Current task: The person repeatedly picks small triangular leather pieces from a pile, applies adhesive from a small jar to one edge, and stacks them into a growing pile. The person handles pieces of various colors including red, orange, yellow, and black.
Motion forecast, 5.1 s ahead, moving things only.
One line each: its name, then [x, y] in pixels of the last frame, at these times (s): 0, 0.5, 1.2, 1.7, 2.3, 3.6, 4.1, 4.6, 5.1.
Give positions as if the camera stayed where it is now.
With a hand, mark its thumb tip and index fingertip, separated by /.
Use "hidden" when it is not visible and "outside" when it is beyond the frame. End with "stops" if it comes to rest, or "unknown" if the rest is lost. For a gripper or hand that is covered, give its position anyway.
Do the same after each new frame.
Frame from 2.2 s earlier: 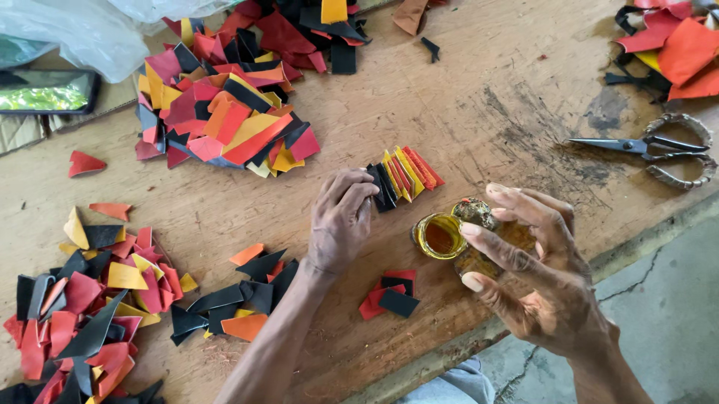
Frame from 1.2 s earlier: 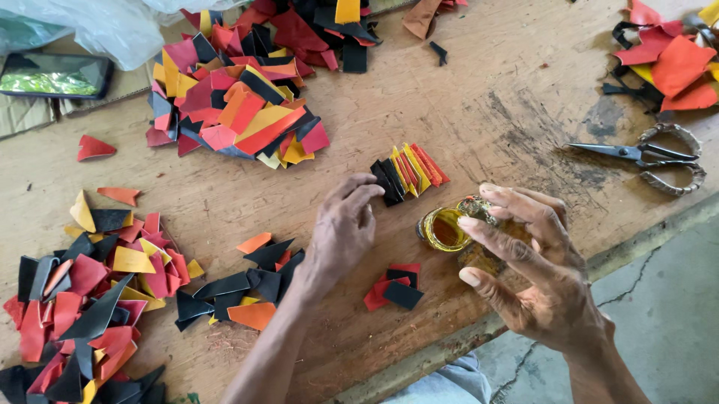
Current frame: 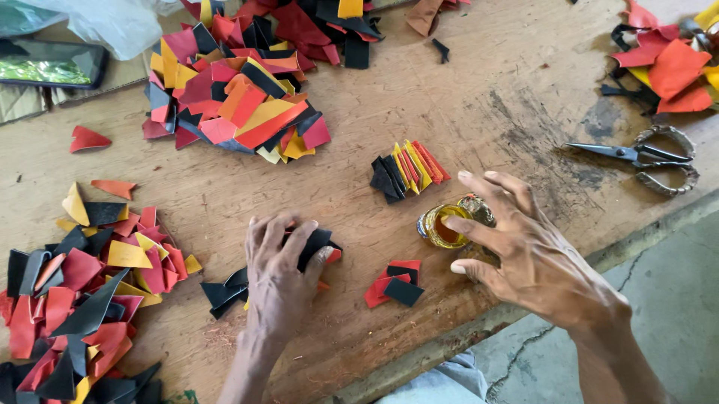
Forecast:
black leather piece: [315, 245] [300, 244] [371, 251] [385, 260] [383, 237] [392, 260] [392, 260] [384, 241] [377, 241]
orange leather piece: [321, 286] [281, 305] stops
left hand: [327, 256]/[311, 225] [314, 246]/[308, 230] [361, 247]/[364, 222] [374, 252]/[381, 224] [371, 231]/[373, 204] [381, 252]/[386, 222] [381, 251]/[387, 221] [372, 238]/[374, 210] [368, 237]/[367, 204]
right hand: [455, 274]/[442, 223] [462, 269]/[458, 230] [429, 317]/[424, 232] [416, 322]/[406, 233] [406, 303]/[398, 253] [430, 255]/[406, 237] [429, 252]/[416, 228] [422, 272]/[392, 267] [406, 313]/[393, 281]

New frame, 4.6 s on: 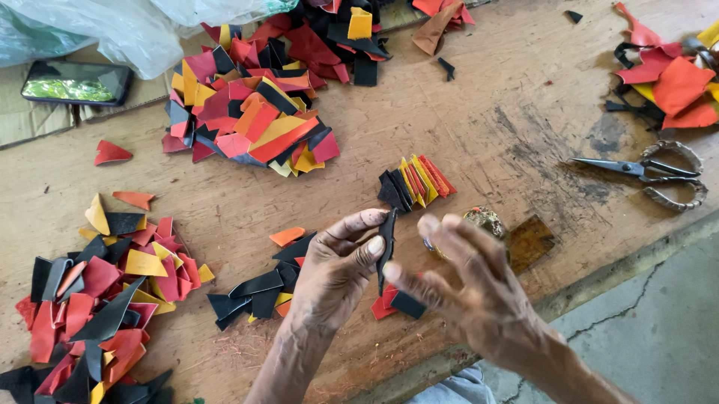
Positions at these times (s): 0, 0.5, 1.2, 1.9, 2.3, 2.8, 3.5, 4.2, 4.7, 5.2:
black leather piece: [386, 247] [379, 247] [387, 243] [398, 241] [400, 243] [395, 236] [396, 230] [379, 202] [387, 195] [383, 195]
left hand: [374, 244]/[377, 216] [370, 242]/[370, 210] [375, 256]/[376, 234] [391, 247]/[390, 215] [396, 247]/[398, 216] [387, 242]/[391, 211] [390, 243]/[399, 208] [372, 208]/[380, 203] [378, 205]/[389, 195] [364, 209]/[382, 192]
right hand: [423, 278]/[393, 271] [407, 318]/[394, 285] [448, 283]/[448, 246] [434, 318]/[440, 232] [420, 316]/[421, 226] [421, 316]/[408, 278] [416, 290]/[395, 275] [487, 235]/[499, 191] [494, 232]/[504, 186] [488, 244]/[504, 171]

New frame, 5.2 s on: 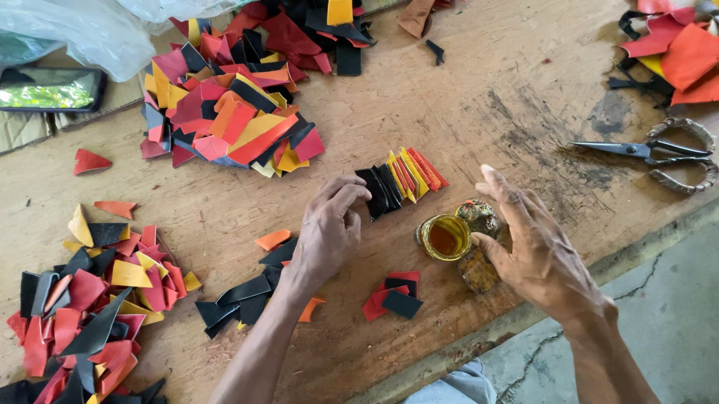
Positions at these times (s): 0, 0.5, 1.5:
red triangular leather piece: [274, 285] [274, 285] [333, 282]
left hand: [348, 212]/[365, 194] [306, 232]/[310, 218] [350, 265]/[349, 240]
right hand: [478, 243]/[491, 167] [478, 247]/[472, 197] [464, 303]/[464, 261]

